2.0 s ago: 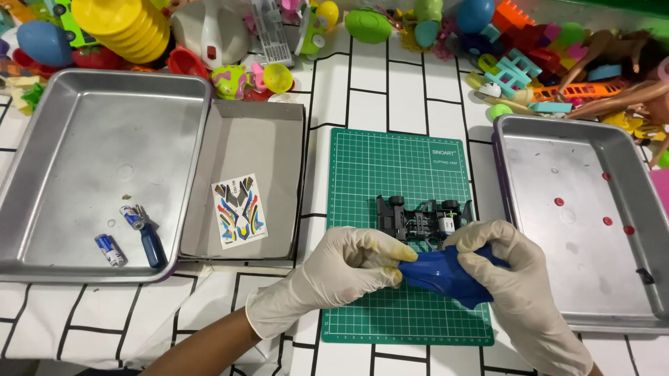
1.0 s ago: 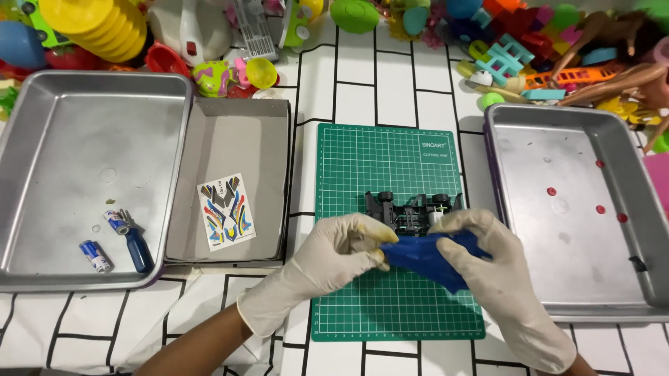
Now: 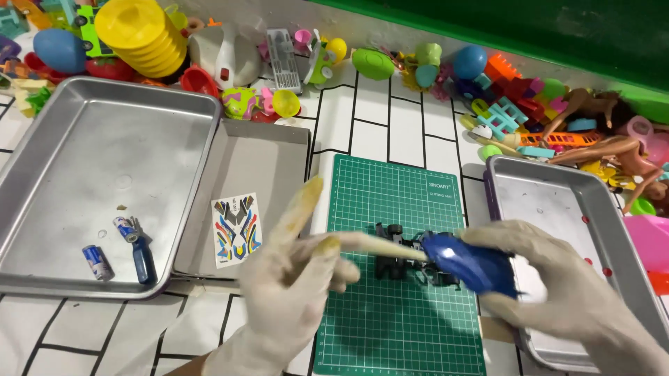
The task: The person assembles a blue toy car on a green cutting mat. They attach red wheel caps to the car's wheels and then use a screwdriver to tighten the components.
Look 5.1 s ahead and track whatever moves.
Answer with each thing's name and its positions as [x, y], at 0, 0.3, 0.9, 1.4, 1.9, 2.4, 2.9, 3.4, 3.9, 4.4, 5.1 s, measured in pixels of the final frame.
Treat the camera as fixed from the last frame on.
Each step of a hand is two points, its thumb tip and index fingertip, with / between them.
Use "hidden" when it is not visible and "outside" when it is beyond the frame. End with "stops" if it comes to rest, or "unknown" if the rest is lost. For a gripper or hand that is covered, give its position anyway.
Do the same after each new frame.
blue toy car body shell: [473, 265] [488, 274] [426, 262] [422, 266] [431, 260] [426, 261] [415, 262] [417, 293] [416, 296] [433, 294] [427, 290]
black toy car chassis: [410, 263] [410, 263] [410, 263] [410, 263] [427, 270] [427, 273] [419, 277] [423, 311] [428, 314] [451, 312] [443, 307]
small black plastic clip: [624, 320] [624, 320] [624, 320] [624, 320] [624, 320] [624, 320] [624, 320] [624, 320] [624, 320] [624, 305] [581, 300]
left hand: [332, 243]/[307, 186] [350, 292]/[336, 224] [389, 301]/[381, 214] [386, 300]/[385, 220] [385, 287]/[402, 247] [409, 300]/[404, 234] [405, 285]/[399, 229] [407, 317]/[409, 256] [403, 321]/[406, 262] [424, 316]/[421, 254] [423, 322]/[421, 257]
right hand: [483, 295]/[463, 236] [496, 298]/[481, 245] [432, 282]/[417, 244] [430, 284]/[412, 247] [491, 277]/[486, 227] [628, 287]/[609, 270] [583, 264]/[583, 262] [586, 267]/[574, 257] outside/[633, 290] [643, 321]/[609, 303] [588, 261]/[579, 246]

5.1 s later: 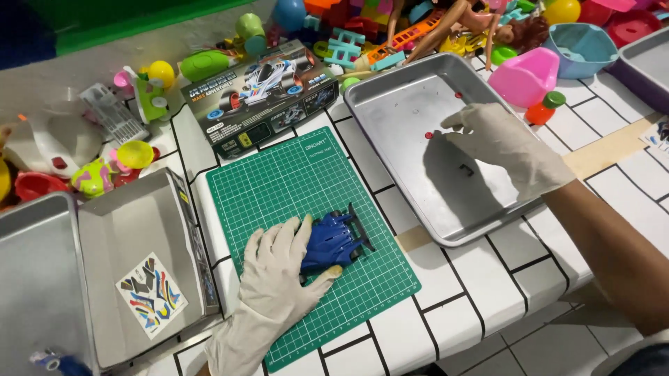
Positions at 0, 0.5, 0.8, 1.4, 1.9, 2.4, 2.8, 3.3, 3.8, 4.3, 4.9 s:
blue toy car body shell: [328, 242] [326, 242] [321, 241] [323, 243] [313, 256] [288, 239] [283, 242] [283, 262] [286, 263] [284, 237] [283, 234]
black toy car chassis: [337, 252] [333, 252] [329, 251] [331, 250] [327, 261] [285, 218] [276, 227] [279, 250] [283, 251] [276, 225] [270, 219]
small black plastic clip: [466, 170] [466, 170] [466, 170] [461, 173] [410, 199] [329, 234] [295, 229] [296, 250] hidden hidden [325, 203]
left hand: [339, 271]/[307, 218] [348, 277]/[303, 216] [332, 263]/[306, 218] [344, 268]/[308, 213] [323, 280]/[305, 247] [306, 250]/[284, 217] [280, 256]/[277, 220] [290, 269]/[271, 242] [291, 280]/[280, 243] [283, 251]/[278, 217] [282, 251]/[266, 225]
right hand: [452, 135]/[443, 125] [465, 159]/[463, 153] [466, 142]/[460, 132] [470, 177]/[462, 173] [417, 209]/[410, 194] [368, 234]/[382, 239] [310, 236]/[303, 223] [304, 250]/[302, 234] [306, 255]/[295, 239] [309, 210]/[296, 203] [331, 207]/[338, 212]

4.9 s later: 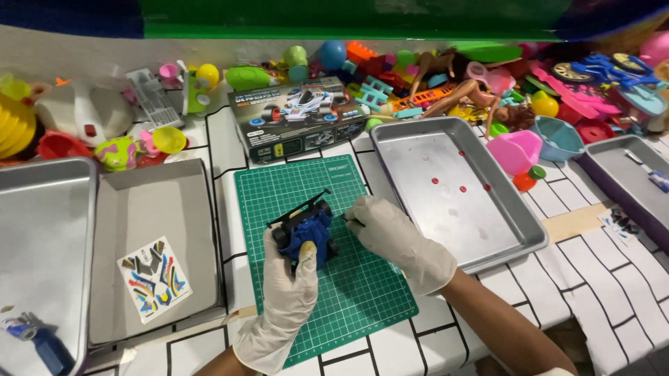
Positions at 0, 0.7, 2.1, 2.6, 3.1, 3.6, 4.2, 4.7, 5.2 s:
blue toy car body shell: [310, 237] [324, 250] [324, 255] [323, 274] [318, 238] [327, 244] [331, 254] [333, 257] [334, 259]
black toy car chassis: [301, 221] [316, 241] [320, 241] [330, 261] [322, 249] [329, 256] [333, 264] stops
small black plastic clip: [346, 218] [344, 249] hidden hidden hidden hidden hidden hidden hidden
red wheel cap: [463, 189] [463, 189] [463, 189] [463, 189] [462, 185] [461, 180] [365, 209] stops
left hand: [309, 251]/[294, 227] [324, 265]/[309, 235] [325, 265]/[319, 231] [332, 284]/[327, 238] [318, 240]/[306, 221] [326, 241]/[314, 222] [331, 249]/[323, 226] [330, 250]/[324, 225] [332, 255]/[325, 226]
right hand: [350, 223]/[355, 229] [347, 250]/[349, 248] [350, 249]/[342, 208] [334, 269]/[331, 241] [436, 184]/[432, 174] [460, 182]/[452, 184] [366, 214]/[364, 201] [367, 220]/[369, 205] [369, 220]/[369, 209]

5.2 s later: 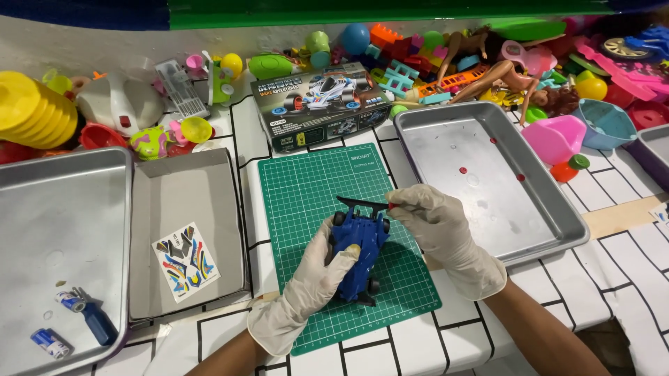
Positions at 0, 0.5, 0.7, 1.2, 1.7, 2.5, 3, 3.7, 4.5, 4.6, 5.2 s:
blue toy car body shell: [358, 252] [357, 250] [354, 247] [337, 230] [323, 218] [326, 216] [330, 219] [333, 221] [341, 230] [341, 232] [342, 220]
black toy car chassis: [359, 260] [358, 259] [354, 255] [339, 239] [324, 228] [328, 226] [331, 229] [334, 231] [341, 240] [341, 242] [341, 231]
red wheel cap: [392, 206] [391, 204] [384, 200] [343, 178] [305, 169] [317, 167] [321, 168] [330, 170] [338, 179] [340, 180] [335, 168]
red wheel cap: [463, 170] [463, 170] [463, 170] [458, 176] [413, 191] [381, 235] [380, 243] [381, 248] [388, 261] [389, 265] [393, 244]
left hand: [356, 247]/[349, 218] [355, 245]/[350, 220] [350, 242]/[341, 217] [330, 227]/[326, 216] [326, 217]/[304, 204] [322, 218]/[300, 200] [326, 220]/[305, 201] [330, 221]/[309, 198] [325, 221]/[320, 209] [323, 221]/[322, 206] [330, 228]/[328, 220]
right hand: [393, 213]/[394, 202] [389, 215]/[395, 189] [392, 208]/[400, 206] [466, 179]/[459, 178] [410, 194]/[407, 181] [384, 238]/[377, 226] [382, 247]/[374, 235] [381, 257]/[382, 244] [516, 170]/[529, 174] [519, 176]/[532, 175] [523, 175]/[531, 173]

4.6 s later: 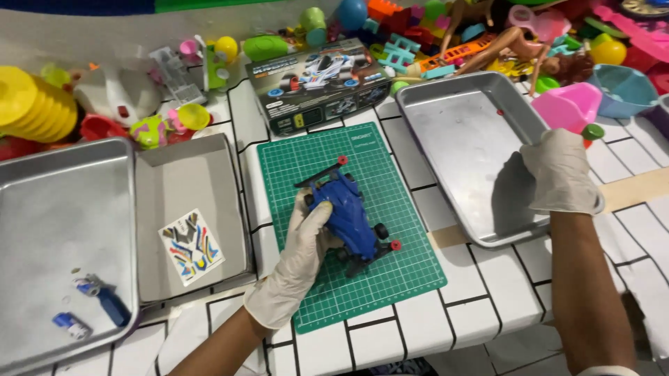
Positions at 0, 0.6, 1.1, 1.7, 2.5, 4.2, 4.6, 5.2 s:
blue toy car body shell: [346, 213] [346, 202] [334, 203] [331, 205] [327, 206] [340, 207] [357, 209] [367, 220]
black toy car chassis: [346, 223] [346, 212] [336, 212] [332, 214] [328, 214] [340, 216] [357, 219] [364, 230]
red wheel cap: [343, 160] [336, 148] [304, 157] [299, 161] [291, 163] [328, 157] [376, 162] [404, 179]
red wheel cap: [395, 245] [400, 224] [383, 204] [382, 203] [378, 195] [399, 225] [399, 247] [390, 274]
red wheel cap: hidden hidden [503, 116] [374, 236] [362, 244] [360, 264] [339, 257] [328, 258]
left hand: [327, 203]/[326, 188] [334, 210]/[332, 201] [325, 208]/[326, 186] [331, 217]/[321, 202] [326, 214]/[321, 197] [338, 210]/[350, 203] [351, 198]/[368, 209] [357, 205]/[375, 222]
right hand: [532, 150]/[546, 148] [536, 149]/[545, 147] [517, 116]/[512, 114] [375, 246]/[369, 231] [364, 249]/[360, 240] [542, 117]/[547, 126] [512, 107]/[505, 105] [511, 101]/[510, 104]

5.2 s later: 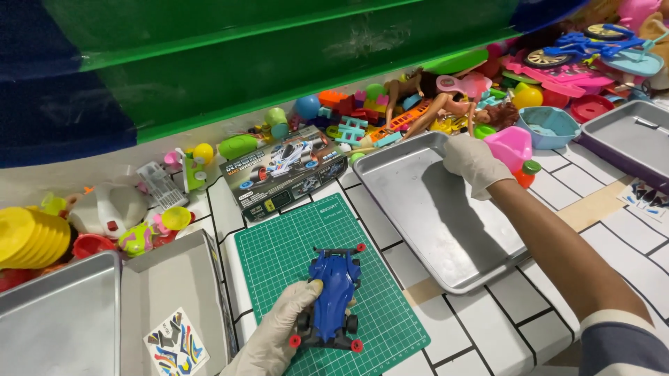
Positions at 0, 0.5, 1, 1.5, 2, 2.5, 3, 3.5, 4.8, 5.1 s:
blue toy car body shell: [333, 292] [335, 318] [335, 340] [335, 346] [337, 349] [337, 355] [333, 345] [334, 326] [339, 320] [342, 319]
black toy car chassis: [332, 303] [334, 328] [334, 349] [335, 354] [336, 357] [336, 364] [333, 355] [332, 335] [337, 330] [340, 330]
red wheel cap: [361, 248] [382, 279] [393, 318] [395, 326] [396, 335] [395, 342] [394, 328] [384, 292] [379, 277] hidden
red wheel cap: [356, 346] outside outside hidden hidden hidden outside hidden outside outside
red wheel cap: [295, 341] [280, 351] [273, 359] [272, 363] [272, 364] [274, 371] [271, 362] [278, 360] [293, 365] [293, 364]
red wheel cap: hidden [392, 208] [359, 275] [355, 281] [357, 288] [356, 295] [349, 282] [339, 264] [329, 261] [329, 259]
left hand: [319, 281]/[344, 292] [326, 299]/[349, 315] [332, 326]/[310, 340] [333, 331]/[312, 342] [333, 334]/[309, 341] [337, 341]/[311, 347] [333, 328]/[309, 340] [327, 309]/[351, 322] [325, 308]/[349, 321] [328, 307]/[346, 326]
right hand: [453, 155]/[454, 157] [394, 214]/[391, 209] [362, 277]/[358, 274] [365, 284]/[361, 280] [364, 288]/[360, 285] [362, 295]/[356, 296] [372, 279]/[376, 291] [410, 231]/[407, 208] [410, 221]/[407, 217] [383, 272]/[382, 278]

